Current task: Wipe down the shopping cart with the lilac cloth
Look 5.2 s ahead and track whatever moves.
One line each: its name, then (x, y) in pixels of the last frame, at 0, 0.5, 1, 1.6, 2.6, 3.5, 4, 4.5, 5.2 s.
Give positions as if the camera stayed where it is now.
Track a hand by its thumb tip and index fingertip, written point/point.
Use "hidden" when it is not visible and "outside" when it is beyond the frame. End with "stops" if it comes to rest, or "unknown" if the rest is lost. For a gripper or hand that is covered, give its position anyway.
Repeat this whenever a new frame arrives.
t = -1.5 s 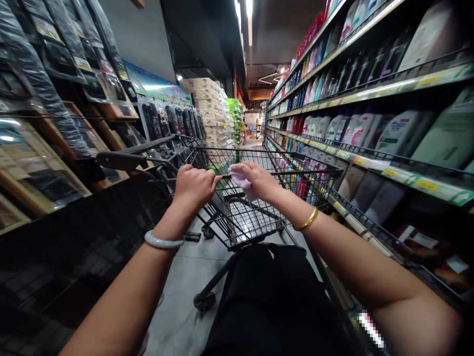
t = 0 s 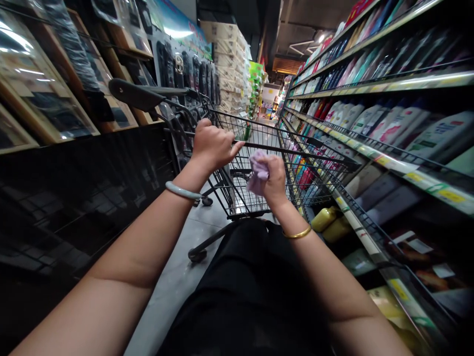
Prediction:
lilac cloth: (258, 172) (271, 163) (279, 164) (275, 163) (260, 166) (247, 187) (264, 192) (268, 185) (302, 167)
black wire shopping cart: (246, 170) (248, 169) (248, 169) (247, 169) (247, 168) (246, 168) (243, 169) (257, 160) (268, 163)
left hand: (244, 142)/(231, 147) (245, 139)/(232, 147) (244, 139)/(230, 145) (241, 134)/(231, 148) (238, 134)/(229, 149) (239, 134)/(230, 149) (236, 134)/(228, 149) (282, 130)/(270, 144) (281, 138)/(261, 147)
right hand: (260, 167)/(255, 158) (277, 159)/(273, 152) (281, 162)/(278, 156) (277, 164)/(275, 157) (261, 168)/(256, 159) (252, 186)/(245, 179) (269, 187)/(269, 180) (271, 182)/(272, 176) (301, 171)/(308, 162)

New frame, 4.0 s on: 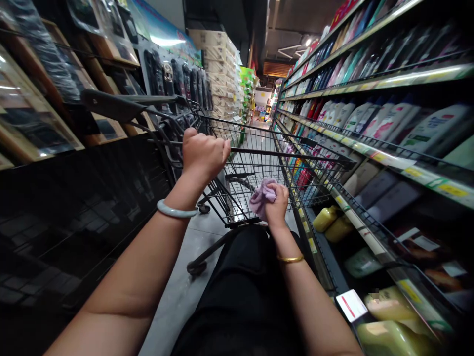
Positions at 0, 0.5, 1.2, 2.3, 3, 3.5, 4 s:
lilac cloth: (262, 198) (266, 190) (300, 169) (299, 170) (305, 180) (307, 184) (298, 182)
black wire shopping cart: (238, 176) (253, 165) (264, 168) stops
left hand: (229, 140)/(222, 157) (277, 134)/(265, 148) (276, 142)/(257, 151) (273, 141)/(254, 153) (270, 142)/(255, 155) (272, 141)/(253, 153) (273, 141)/(254, 151)
right hand: (268, 192)/(267, 185) (269, 187)/(270, 180) (299, 174)/(305, 164) (291, 176)/(301, 164) (303, 181)/(310, 173) (304, 185)/(310, 178) (296, 184)/(299, 176)

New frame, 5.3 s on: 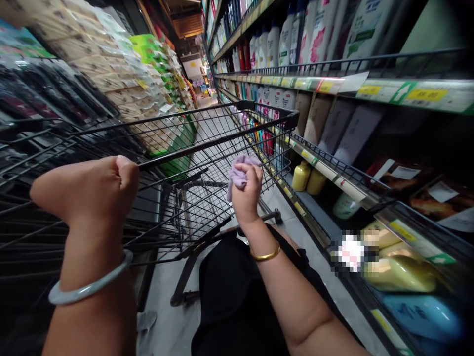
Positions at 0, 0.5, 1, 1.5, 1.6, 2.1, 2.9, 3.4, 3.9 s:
lilac cloth: (240, 173) (221, 175) (215, 177) (226, 170) (231, 167) (224, 168) (257, 155) (228, 167) (244, 160)
black wire shopping cart: (170, 188) (171, 191) (174, 190) (178, 189) stops
left hand: (135, 168)/(107, 185) (110, 174)/(90, 196) unknown
right hand: (240, 177)/(236, 168) (228, 178)/(222, 170) (219, 181)/(210, 173) (229, 175)/(219, 165) (232, 174)/(223, 164) (228, 173)/(230, 147) (257, 166)/(264, 140) (225, 169)/(218, 158) (246, 164)/(245, 145)

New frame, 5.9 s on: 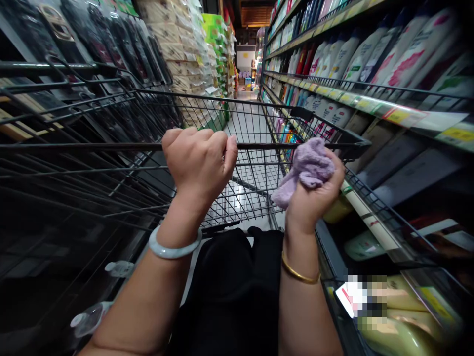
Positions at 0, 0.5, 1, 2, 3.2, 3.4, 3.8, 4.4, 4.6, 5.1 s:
lilac cloth: (307, 170) (286, 170) (303, 171) (304, 172) (309, 151) (359, 155) (356, 154) (341, 154) (308, 149) (326, 152)
black wire shopping cart: (204, 168) (204, 168) (205, 168) (205, 167) (227, 166) (228, 167) (228, 168) (235, 166) (230, 166) (234, 164)
left hand: (233, 137)/(220, 160) (233, 137)/(220, 160) (233, 137)/(220, 160) (227, 138)/(214, 159) (218, 154)/(204, 165) (219, 152)/(204, 166) (220, 151)/(203, 165) (241, 135)/(232, 155) (279, 140)/(266, 146) (279, 140)/(265, 158)
right hand: (295, 171)/(313, 149) (283, 171)/(294, 151) (297, 174)/(314, 154) (299, 173)/(315, 155) (318, 147)/(321, 132) (349, 156)/(371, 135) (346, 158)/(368, 137) (340, 157)/(354, 137) (317, 152)/(321, 134) (332, 157)/(342, 138)

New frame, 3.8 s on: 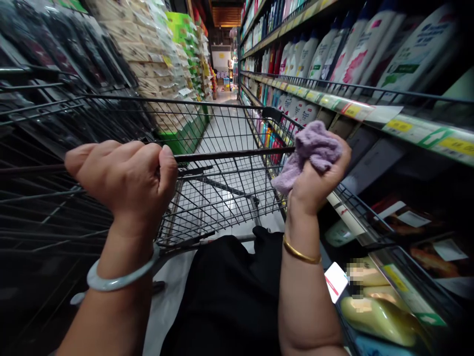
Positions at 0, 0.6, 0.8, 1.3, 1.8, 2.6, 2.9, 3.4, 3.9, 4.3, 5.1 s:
lilac cloth: (311, 152) (298, 153) (266, 151) (285, 152) (270, 157) (282, 164) (290, 166) (288, 165) (281, 165) (246, 170) (245, 172)
black wire shopping cart: (185, 178) (187, 177) (186, 176) (189, 174) (183, 173) (184, 169) (183, 170) (179, 170) (176, 170) stops
left hand: (172, 161)/(153, 179) (186, 144)/(184, 165) (232, 145)/(225, 151) (235, 145)/(224, 163) (237, 142)/(224, 158) (230, 140)/(218, 157) (225, 141)/(213, 156) (212, 141)/(200, 157) (199, 141)/(189, 158) (196, 143)/(185, 158) (191, 142)/(175, 159)
right hand: (304, 156)/(319, 135) (299, 156)/(306, 136) (276, 153)/(275, 136) (292, 157)/(297, 137) (275, 160)/(279, 143) (282, 167)/(287, 152) (289, 166)/(296, 153) (286, 166)/(290, 153) (278, 165)/(281, 153) (251, 168)/(248, 158) (246, 172)/(243, 162)

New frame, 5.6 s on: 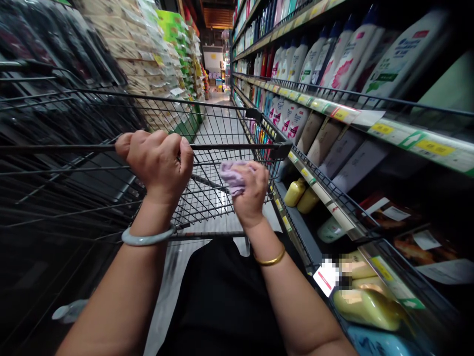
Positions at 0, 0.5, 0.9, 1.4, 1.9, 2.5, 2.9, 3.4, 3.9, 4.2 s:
lilac cloth: (233, 177) (236, 178) (242, 174) (252, 169) (264, 166) (254, 167) (255, 163) (241, 166) (243, 166) (231, 169)
right hand: (237, 177)/(232, 168) (240, 178)/(234, 169) (244, 174)/(239, 166) (256, 169)/(252, 161) (267, 167)/(264, 157) (259, 169)/(254, 157) (258, 166)/(254, 153) (242, 167)/(238, 154) (245, 167)/(240, 154) (238, 170)/(231, 158)

